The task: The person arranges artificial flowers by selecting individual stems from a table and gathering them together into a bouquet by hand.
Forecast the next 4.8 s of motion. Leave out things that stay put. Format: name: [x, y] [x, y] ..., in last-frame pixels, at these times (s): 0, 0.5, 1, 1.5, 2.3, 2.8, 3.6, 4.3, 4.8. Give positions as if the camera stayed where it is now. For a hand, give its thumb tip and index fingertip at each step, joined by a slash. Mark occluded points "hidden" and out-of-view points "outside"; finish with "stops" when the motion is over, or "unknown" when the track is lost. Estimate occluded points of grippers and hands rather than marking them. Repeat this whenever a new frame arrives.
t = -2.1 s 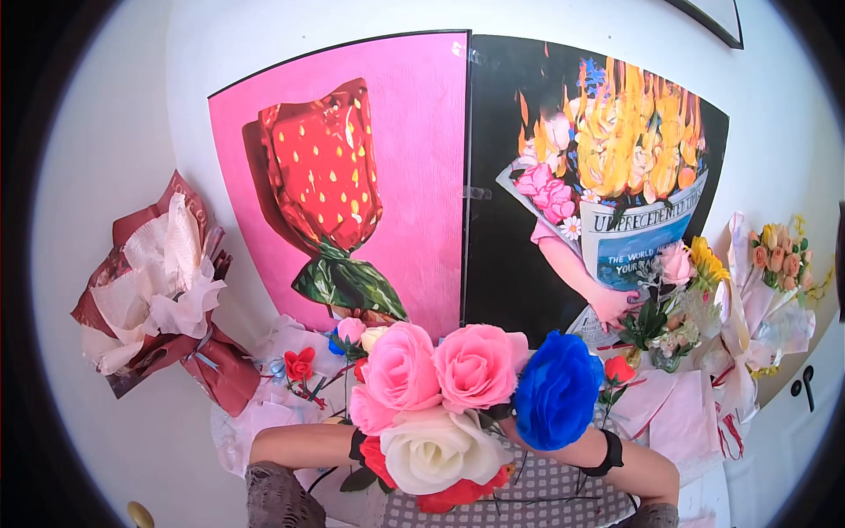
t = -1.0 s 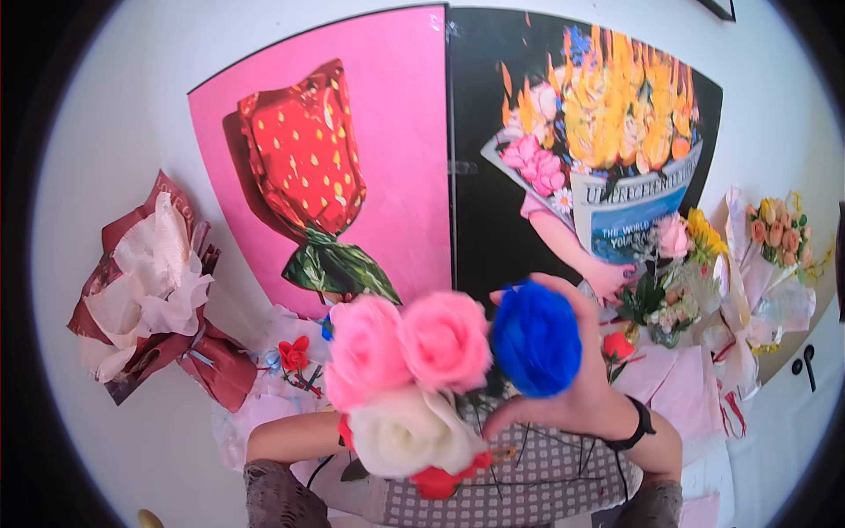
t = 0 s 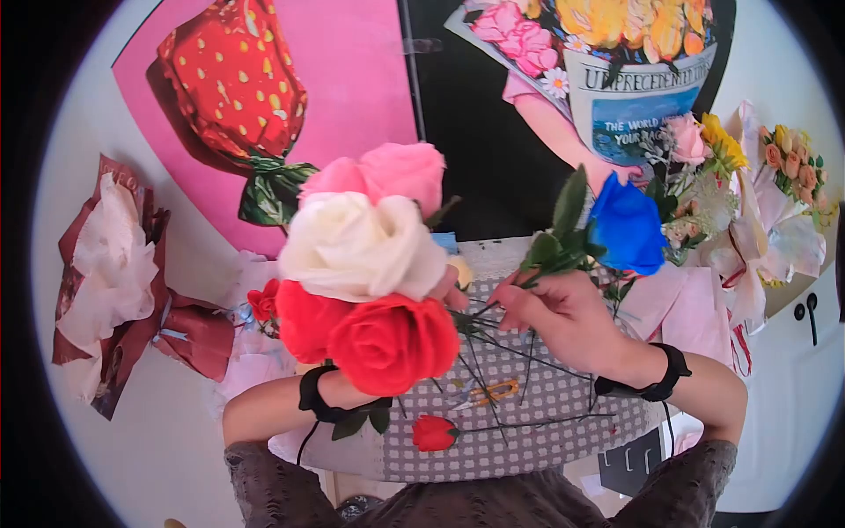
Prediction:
bouquet of pink, white and red artificial roses: [370, 271] [406, 294] [393, 310] [351, 287] [293, 282] [346, 283] [409, 275] [450, 359] [451, 344]
blue artificial rose: [621, 230] [577, 243] [543, 247] [605, 291] [498, 275] [498, 275] [498, 275] [498, 275] hidden
peach artificial rose: [528, 302] [528, 302] [528, 302] [528, 302] [527, 296] [544, 242] [526, 201] [574, 350] [580, 346]
left hand: [441, 310]/[450, 266] [448, 351]/[452, 302] [467, 319]/[452, 305] [460, 320]/[444, 285] [381, 275]/[372, 257] [420, 290]/[410, 282] [430, 267]/[426, 273] [415, 224]/[415, 225] [430, 231]/[432, 226]
right hand: [512, 293]/[508, 315] [499, 325]/[504, 344] [493, 349]/[521, 370] [493, 370]/[527, 391] [580, 355]/[595, 343] [602, 335]/[603, 338] [495, 319]/[497, 308] [494, 360]/[485, 302] [508, 366]/[507, 308]

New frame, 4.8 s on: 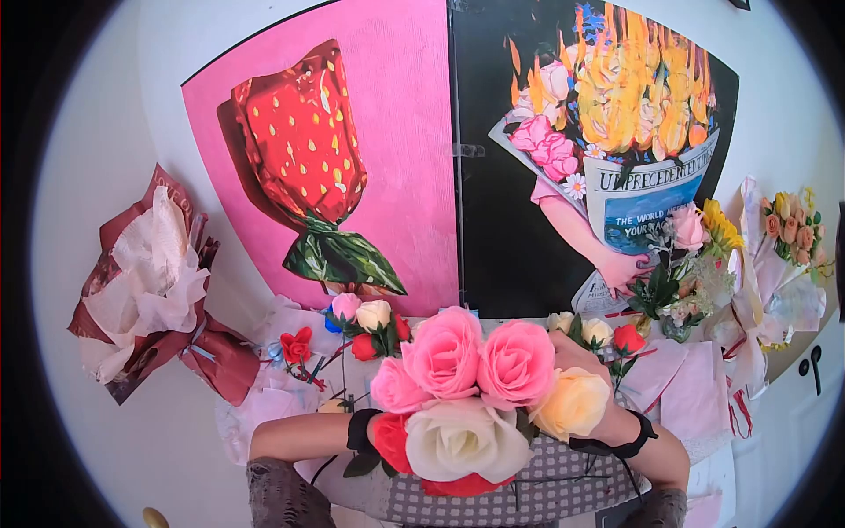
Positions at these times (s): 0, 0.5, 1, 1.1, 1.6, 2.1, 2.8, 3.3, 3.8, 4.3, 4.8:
bouquet of pink, white and red artificial roses: [469, 403] [484, 401] [464, 393] [456, 376] [477, 379] [497, 404] [477, 420] [488, 431] [478, 393] [470, 416] [482, 387]
peach artificial rose: [570, 403] [578, 407] [563, 387] [550, 365] [564, 368] [585, 410] [580, 411] [577, 412] [554, 373] stops
left hand: [462, 310]/[463, 305] [474, 316]/[476, 305] [479, 326]/[484, 309] [479, 332]/[484, 313] [493, 349]/[501, 323] [484, 356]/[496, 321] [464, 378]/[480, 327] [476, 400]/[498, 344] [473, 418]/[501, 356] [485, 413]/[514, 368] [445, 383]/[479, 368]
right hand: [515, 419]/[518, 374] [514, 404]/[528, 368] [516, 416]/[522, 367] [504, 429]/[500, 374] [530, 437]/[521, 415] [549, 412]/[542, 386] [480, 399]/[399, 351] [467, 393]/[458, 385] [503, 377]/[444, 317] [498, 413]/[431, 354] [422, 477]/[376, 423]

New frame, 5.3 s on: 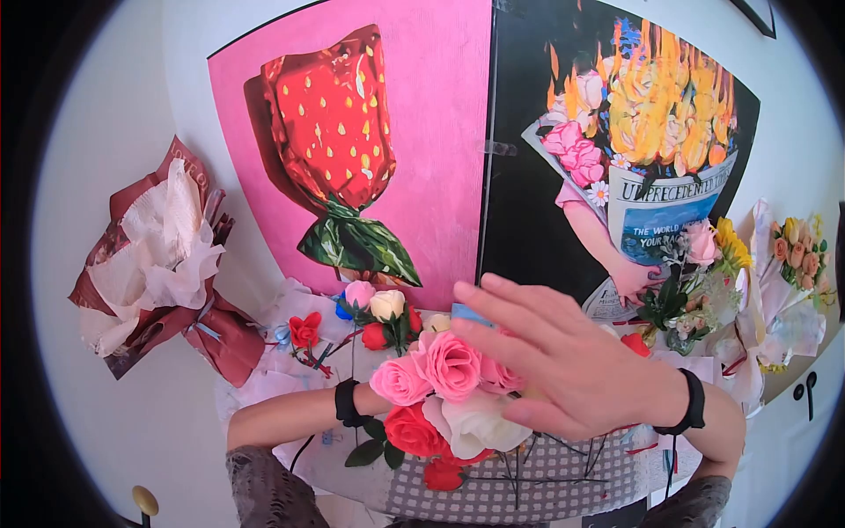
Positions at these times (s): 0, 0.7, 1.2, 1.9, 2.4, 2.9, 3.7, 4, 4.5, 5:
peach artificial rose: [606, 337] [606, 337] [606, 337] [618, 317] [615, 277] [588, 373] [569, 393] [570, 392] [573, 376] [572, 417]
right hand: [505, 409]/[466, 320] [536, 397]/[538, 307] [639, 332]/[639, 331] [596, 375]/[601, 392] [574, 362]/[580, 374] [553, 386]/[548, 337] [517, 369]/[491, 371] [522, 372]/[496, 367] [525, 371]/[503, 349] [527, 389]/[490, 397]

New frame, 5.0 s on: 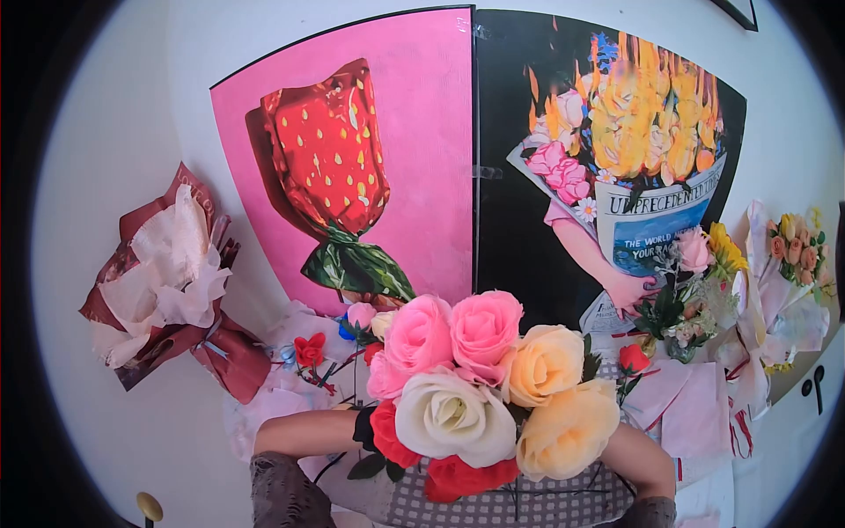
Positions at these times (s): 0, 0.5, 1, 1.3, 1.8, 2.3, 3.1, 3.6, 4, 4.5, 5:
bouquet of pink, white and red artificial roses: hidden hidden hidden hidden hidden hidden [473, 397] [482, 382] [485, 379] stops
peach artificial rose: hidden hidden hidden hidden hidden hidden [553, 354] [554, 336] [554, 327] [561, 328] [567, 329]
right hand: [521, 403]/[486, 411] [503, 407]/[475, 424] [513, 398]/[484, 410] [521, 376]/[496, 362] [611, 465]/[648, 347] [531, 499]/[574, 357] [481, 508]/[462, 426] [476, 444]/[493, 402] [500, 430]/[499, 397] [503, 412]/[504, 397] [518, 417]/[504, 402]

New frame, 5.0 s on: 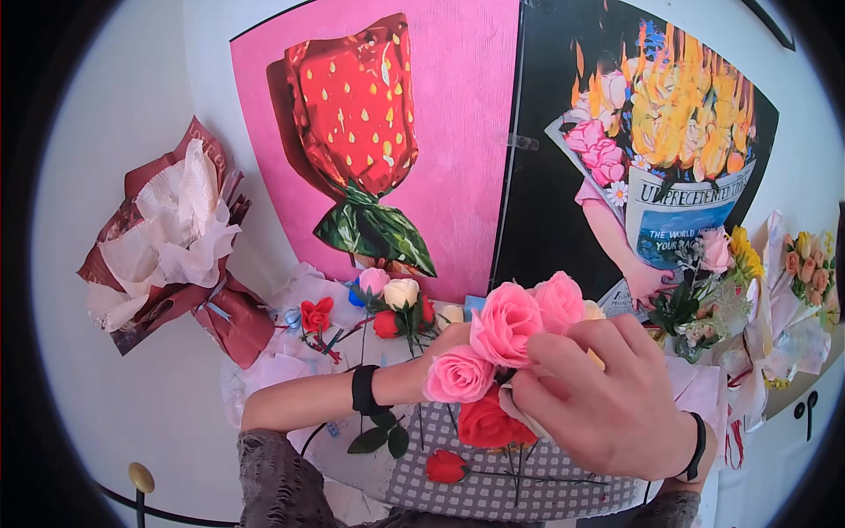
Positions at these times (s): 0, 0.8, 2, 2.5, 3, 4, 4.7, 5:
bouquet of pink, white and red artificial roses: [508, 359] [536, 347] [532, 339] [535, 337] hidden hidden [522, 340] [518, 343]
peach artificial rose: [591, 313] hidden hidden hidden hidden hidden hidden [562, 266]
peach artificial rose: hidden [607, 392] hidden hidden hidden hidden [599, 327] [584, 314]
left hand: [515, 368]/[529, 334] [523, 389]/[538, 349] [522, 376]/[513, 316] [516, 390]/[528, 346] unknown
right hand: [550, 401]/[539, 385] [586, 309]/[588, 300] [554, 337]/[558, 335] [564, 344]/[554, 340] [567, 328]/[559, 310] [563, 415]/[560, 341] [499, 408]/[503, 359] [500, 393]/[498, 346]

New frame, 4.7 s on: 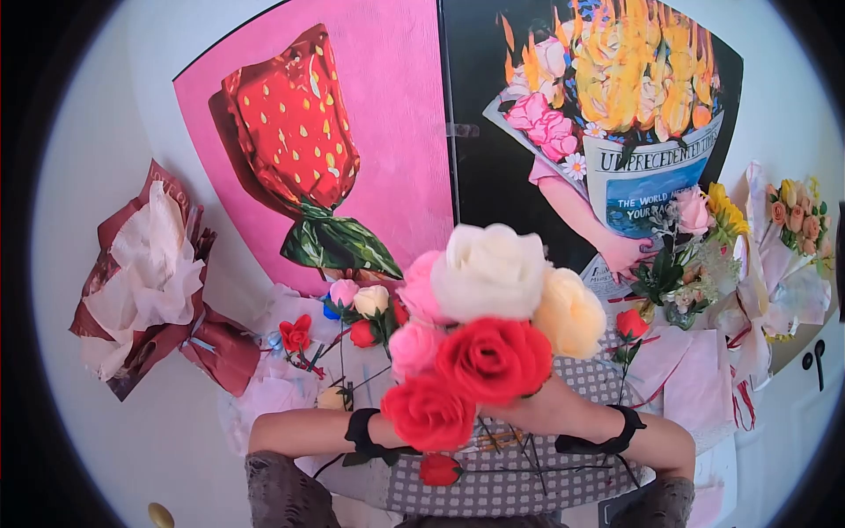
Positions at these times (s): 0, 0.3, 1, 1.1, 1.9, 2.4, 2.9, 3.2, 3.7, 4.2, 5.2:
bouquet of pink, white and red artificial roses: [486, 337] [481, 340] [554, 369] [575, 384] [561, 427] [547, 386] [529, 374] [538, 370] [530, 409] [538, 413] [565, 383]
peach artificial rose: hidden [517, 254] [571, 282] [588, 298] [588, 356] [571, 309] [540, 298] [549, 296] [540, 346] [541, 383] [570, 329]
peach artificial rose: [568, 313] [548, 302] [611, 354] [626, 376] [636, 430] [629, 354] [606, 343] [622, 340] [603, 404] [598, 416] [629, 364]
right hand: [471, 409]/[469, 358] [469, 394]/[459, 346] [536, 368]/[536, 326] [574, 404]/[583, 336] [560, 453]/[553, 428] [529, 406]/[522, 379] [473, 375]/[464, 347] [482, 379]/[469, 352] [520, 390]/[508, 367] [534, 381]/[522, 367] [560, 378]/[553, 356]

